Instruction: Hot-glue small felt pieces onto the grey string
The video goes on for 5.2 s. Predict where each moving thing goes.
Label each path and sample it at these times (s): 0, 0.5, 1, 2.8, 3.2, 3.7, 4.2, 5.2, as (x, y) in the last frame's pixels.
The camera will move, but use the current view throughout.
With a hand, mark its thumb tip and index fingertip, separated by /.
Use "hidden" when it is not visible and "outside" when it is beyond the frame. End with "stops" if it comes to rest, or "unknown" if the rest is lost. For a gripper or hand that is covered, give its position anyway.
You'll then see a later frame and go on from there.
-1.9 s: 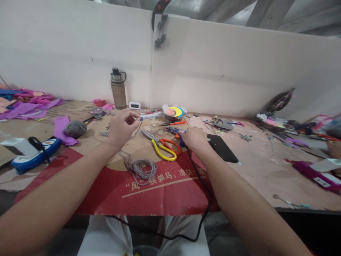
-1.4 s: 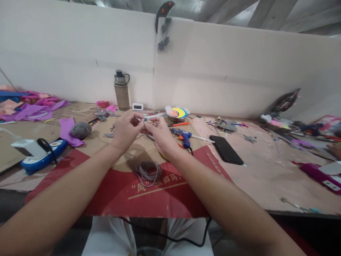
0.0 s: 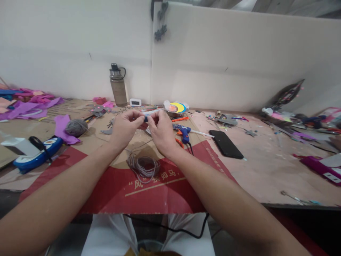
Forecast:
blue hot glue gun: (184, 131) (184, 131) (184, 131) (184, 131) (181, 130) (172, 104) (166, 108) (161, 111)
small blue felt piece: (146, 119) (148, 120) (149, 123) (109, 98) (121, 102) (130, 108) (133, 111) (137, 112)
loosely coiled grey string: (144, 166) (145, 166) (145, 166) (148, 156) (152, 157) stops
left hand: (145, 117)/(145, 119) (148, 118)/(147, 118) (150, 121)/(151, 122) (105, 97)/(105, 98) (118, 99)/(118, 102) (128, 106)/(129, 108) (131, 109)/(131, 112) (135, 109)/(135, 112)
right hand: (149, 117)/(151, 119) (150, 116)/(151, 118) (152, 118)/(153, 122) (147, 130)/(149, 128) (178, 132)/(182, 134) (174, 114)/(175, 114) (162, 119)/(166, 113) unknown

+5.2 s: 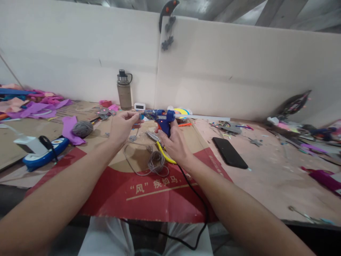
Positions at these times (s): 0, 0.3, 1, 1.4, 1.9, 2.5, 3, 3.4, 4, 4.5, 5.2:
blue hot glue gun: (166, 117) (164, 118) (165, 118) (166, 118) (174, 127) (180, 133) (187, 137) stops
small blue felt piece: (142, 117) (142, 116) (141, 116) (141, 116) (140, 115) (146, 118) (150, 121) (153, 123) (153, 124) (155, 125) (155, 128)
left hand: (141, 114)/(140, 116) (140, 113)/(140, 116) (141, 113)/(139, 116) (141, 113)/(140, 115) (139, 112)/(138, 114) (143, 118)/(144, 119) (150, 120)/(149, 121) (152, 120)/(149, 122) (153, 121)/(149, 122) (153, 122)/(151, 123) (158, 125)/(155, 127)

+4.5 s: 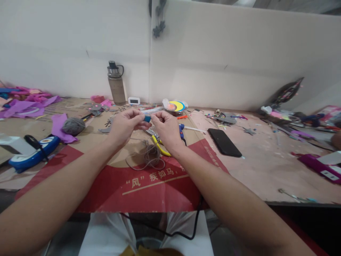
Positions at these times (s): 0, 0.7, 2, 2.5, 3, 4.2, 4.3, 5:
blue hot glue gun: (181, 129) (181, 129) (181, 129) hidden hidden (160, 110) stops
small blue felt piece: (148, 119) (148, 122) (105, 91) (122, 100) (131, 103) (133, 107) stops
loosely coiled grey string: (151, 155) (151, 155) (137, 162) (151, 156) stops
left hand: (146, 115)/(143, 117) (151, 118)/(149, 121) (102, 88)/(102, 90) (119, 96)/(119, 97) (129, 102)/(128, 102) (133, 105)/(131, 105) stops
right hand: (152, 116)/(150, 119) (152, 118)/(152, 123) (123, 155)/(120, 157) unknown

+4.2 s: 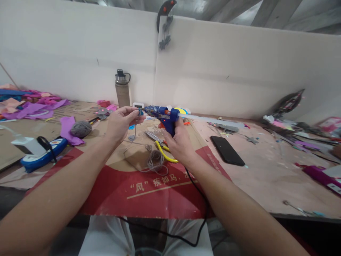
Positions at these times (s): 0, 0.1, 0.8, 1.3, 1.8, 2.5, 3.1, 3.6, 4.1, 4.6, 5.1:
blue hot glue gun: (167, 117) (167, 117) (167, 118) (164, 120) (164, 120) (176, 126) (182, 136) stops
small blue felt piece: (141, 113) (141, 113) (140, 112) (141, 113) (141, 113) (143, 115) (146, 120) (148, 121) (149, 122) (149, 123) (152, 125)
left hand: (140, 111)/(138, 111) (140, 111)/(138, 111) (139, 110)/(137, 111) (141, 112)/(139, 112) (141, 112)/(139, 112) (144, 114)/(143, 115) (144, 121)/(146, 118) (150, 121)/(148, 122) (151, 122)/(149, 123) (150, 122)/(150, 123) (150, 119)/(152, 122)
right hand: (164, 129)/(164, 116) (164, 129)/(164, 116) (164, 130)/(164, 120) (161, 131)/(162, 119) (161, 131)/(161, 120) (173, 132)/(175, 131) (144, 125)/(150, 119) (152, 119)/(152, 121) (152, 119)/(152, 122) (152, 119)/(152, 122) (157, 121)/(155, 123)

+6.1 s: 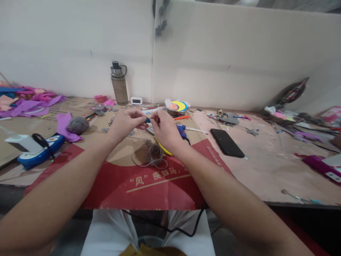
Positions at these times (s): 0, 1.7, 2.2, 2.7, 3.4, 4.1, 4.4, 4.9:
blue hot glue gun: (181, 130) (176, 127) (178, 124) (180, 98) (174, 111) (171, 115) (170, 116) (169, 117)
small blue felt piece: (148, 121) (126, 100) (134, 106) (134, 105) (141, 112) (144, 115) stops
left hand: (149, 118)/(148, 119) (124, 101)/(122, 103) (131, 105)/(132, 107) (130, 106)/(131, 107) (140, 111)/(138, 114) (142, 114)/(141, 116) stops
right hand: (153, 119)/(152, 121) (174, 127)/(177, 128) (179, 128)/(179, 129) (173, 110)/(174, 112) (168, 121)/(165, 121) (165, 123)/(163, 123) (164, 124)/(163, 123) (163, 126)/(162, 124)

